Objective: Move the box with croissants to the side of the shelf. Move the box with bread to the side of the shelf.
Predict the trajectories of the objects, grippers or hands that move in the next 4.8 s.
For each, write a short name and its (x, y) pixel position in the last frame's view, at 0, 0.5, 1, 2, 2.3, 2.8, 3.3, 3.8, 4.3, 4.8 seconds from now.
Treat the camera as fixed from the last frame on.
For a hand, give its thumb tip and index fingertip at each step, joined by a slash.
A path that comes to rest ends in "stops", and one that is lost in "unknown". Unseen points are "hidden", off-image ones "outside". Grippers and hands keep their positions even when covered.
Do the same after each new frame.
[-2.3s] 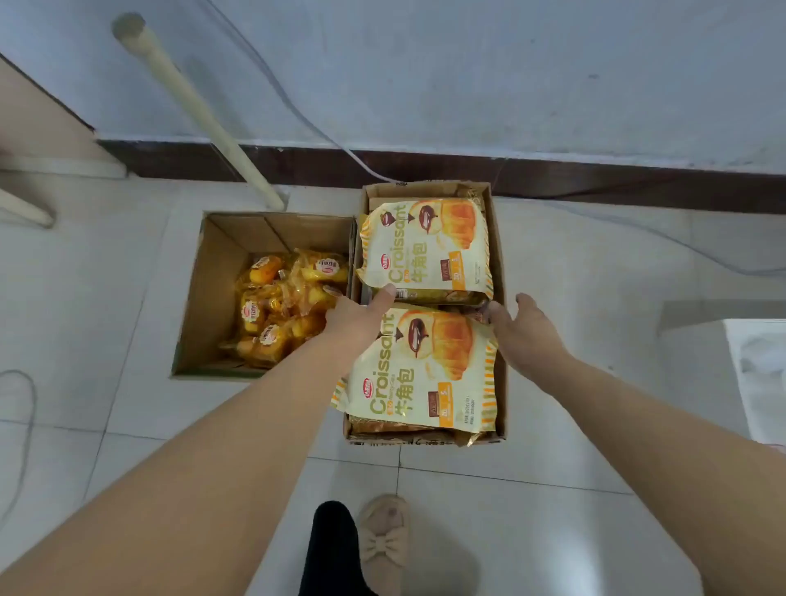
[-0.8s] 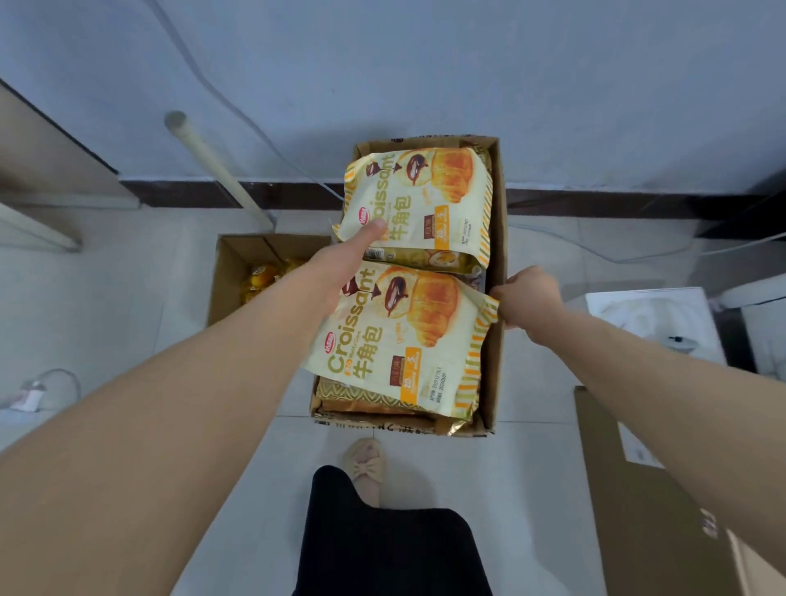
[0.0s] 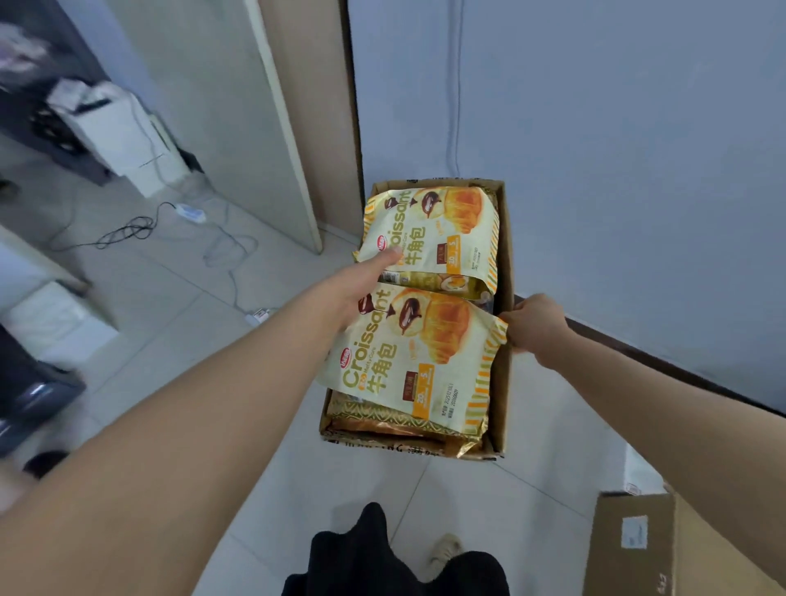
long cardboard box of croissants: (421, 320) (11, 499) outside hidden hidden hidden hidden hidden hidden hidden
croissant bag 1: (432, 237) outside hidden hidden hidden hidden hidden hidden hidden hidden
croissant bag 2: (415, 354) (21, 541) outside hidden hidden hidden hidden hidden hidden hidden
large gold-edged pack of mini bread: (395, 420) outside outside hidden hidden hidden hidden hidden hidden hidden
left hand: (405, 249)/(406, 282) outside unknown
right hand: (505, 323)/(511, 329) (158, 407)/(149, 418) outside unknown

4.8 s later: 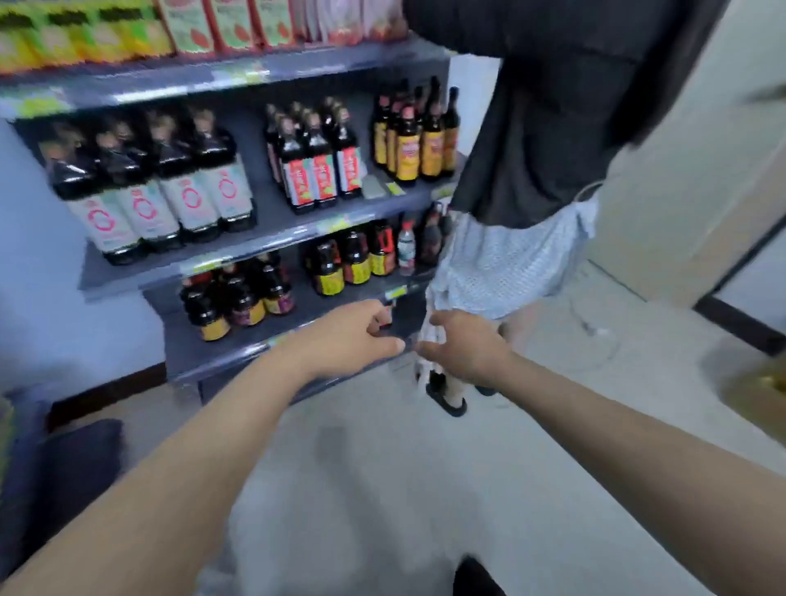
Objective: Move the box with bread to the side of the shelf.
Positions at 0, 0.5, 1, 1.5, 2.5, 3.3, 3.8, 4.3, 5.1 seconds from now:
square cardboard box of yellow buns: (761, 396) (761, 396) (761, 396) (761, 396) (761, 396) outside outside outside (643, 478)
left hand: (407, 342)/(393, 321) outside outside outside outside outside outside outside outside
right hand: (413, 340)/(431, 322) outside outside outside outside outside outside outside (773, 373)/outside

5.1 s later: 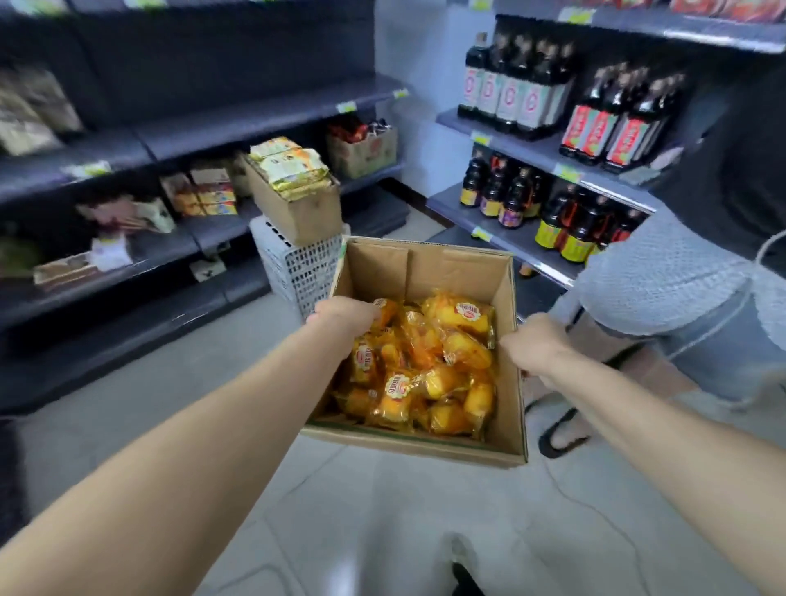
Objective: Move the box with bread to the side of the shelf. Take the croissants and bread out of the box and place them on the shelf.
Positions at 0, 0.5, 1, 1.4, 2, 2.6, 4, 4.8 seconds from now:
square cardboard box of yellow buns: (418, 354) (283, 253) (192, 216) (182, 217) (214, 288) (236, 313) (239, 254) (239, 254)
left hand: (382, 310)/(340, 310) (242, 227)/(217, 244) (154, 194)/(139, 211) (149, 200)/(138, 219) (189, 279)/(182, 295) (214, 309)/(210, 321) (267, 120)/(255, 128) (277, 156)/(270, 178)
right hand: (508, 339)/(514, 350) (338, 215)/(340, 216) (239, 190)/(241, 191) (216, 196)/(218, 196) (240, 267)/(243, 269) (257, 294)/(260, 296) (296, 106)/(302, 108) (289, 123)/(294, 130)

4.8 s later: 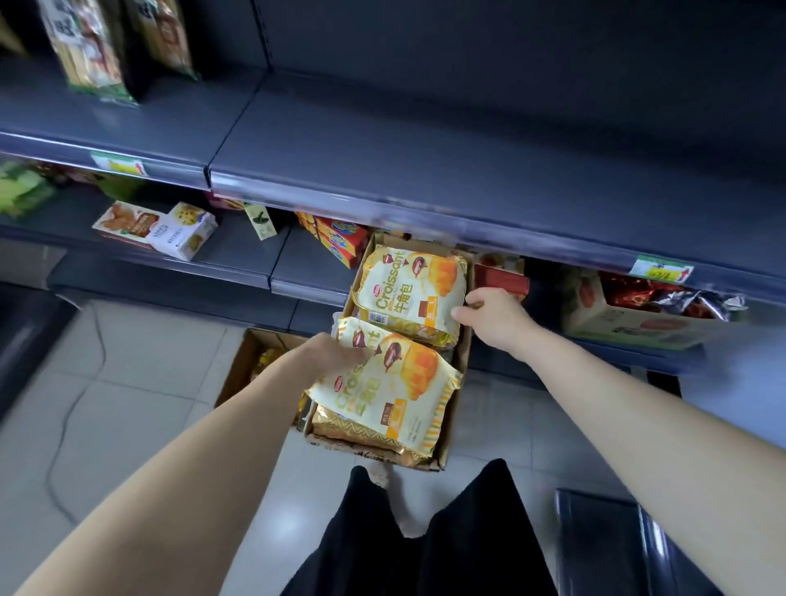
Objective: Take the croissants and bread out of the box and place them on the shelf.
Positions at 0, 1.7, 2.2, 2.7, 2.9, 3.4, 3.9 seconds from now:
croissant bag 1: (411, 290) outside hidden hidden hidden outside hidden
croissant bag 2: (386, 385) (762, 139) outside outside outside outside hidden
large gold-edged pack of mini bread: (362, 436) (362, 436) hidden hidden hidden hidden (402, 340)
left hand: (375, 349)/(344, 361) (726, 117)/(715, 116) unknown
right hand: (454, 307)/(467, 311) outside unknown

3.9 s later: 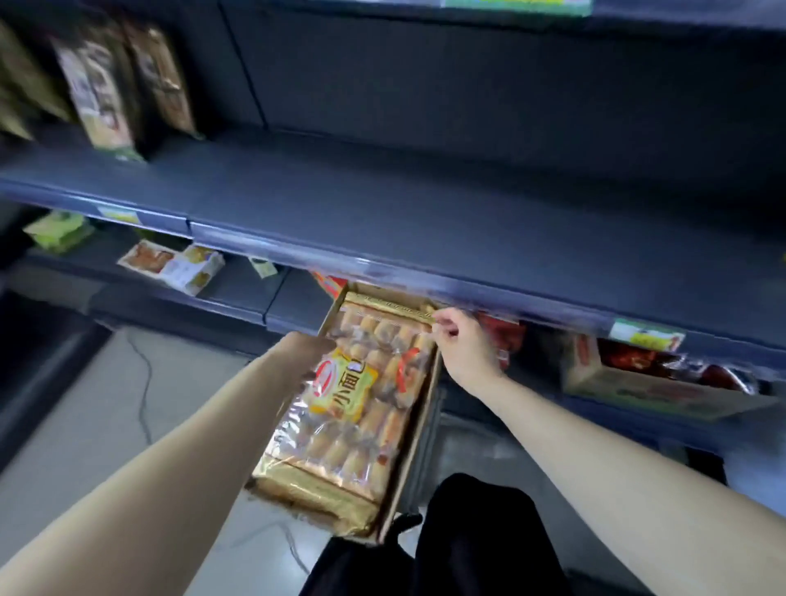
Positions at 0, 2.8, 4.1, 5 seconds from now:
large gold-edged pack of mini bread: (348, 399) (667, 185) (654, 165) (654, 165)
croissant bag 3: hidden (471, 316) (370, 356) (373, 338)
croissant bag 4: hidden (460, 340) (344, 441) (304, 409)
left hand: (337, 348)/(333, 357) (645, 152)/(638, 141) (306, 420)/(305, 433) (293, 389)/(278, 386)
right hand: (435, 325)/(430, 320) (756, 156)/(760, 170) (376, 365)/(378, 372) (378, 352)/(397, 335)

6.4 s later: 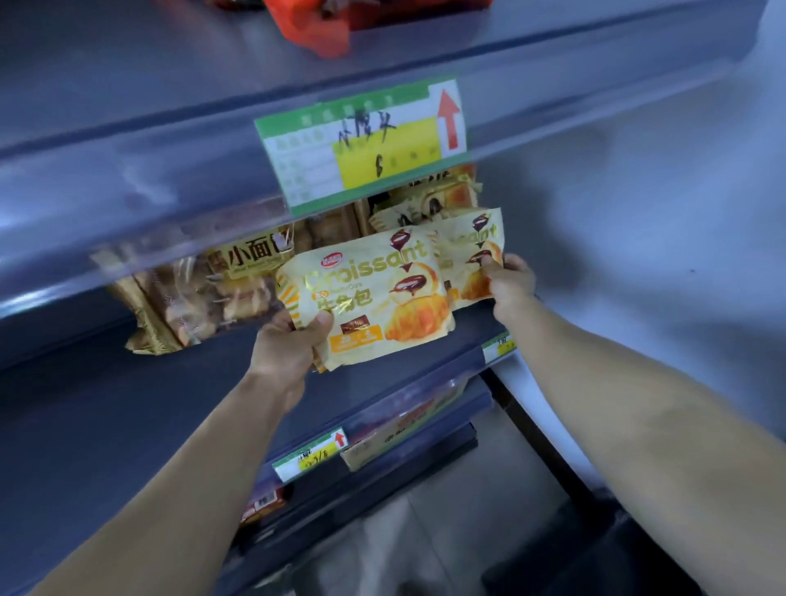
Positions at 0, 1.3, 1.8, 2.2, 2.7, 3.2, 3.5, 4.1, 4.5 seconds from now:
croissant bag 3: (467, 254) (440, 246) (440, 246) (440, 246) hidden hidden hidden hidden hidden
croissant bag 4: (368, 295) (488, 280) (492, 292) (472, 365) hidden hidden hidden hidden hidden
left hand: (326, 313)/(327, 304) (458, 304)/(435, 299) (426, 347)/(409, 328) (146, 591)/outside outside outside outside outside outside
right hand: (483, 259)/(489, 260) (560, 242)/(535, 261) (561, 279)/(549, 292) (272, 437)/(273, 428) outside outside outside outside outside

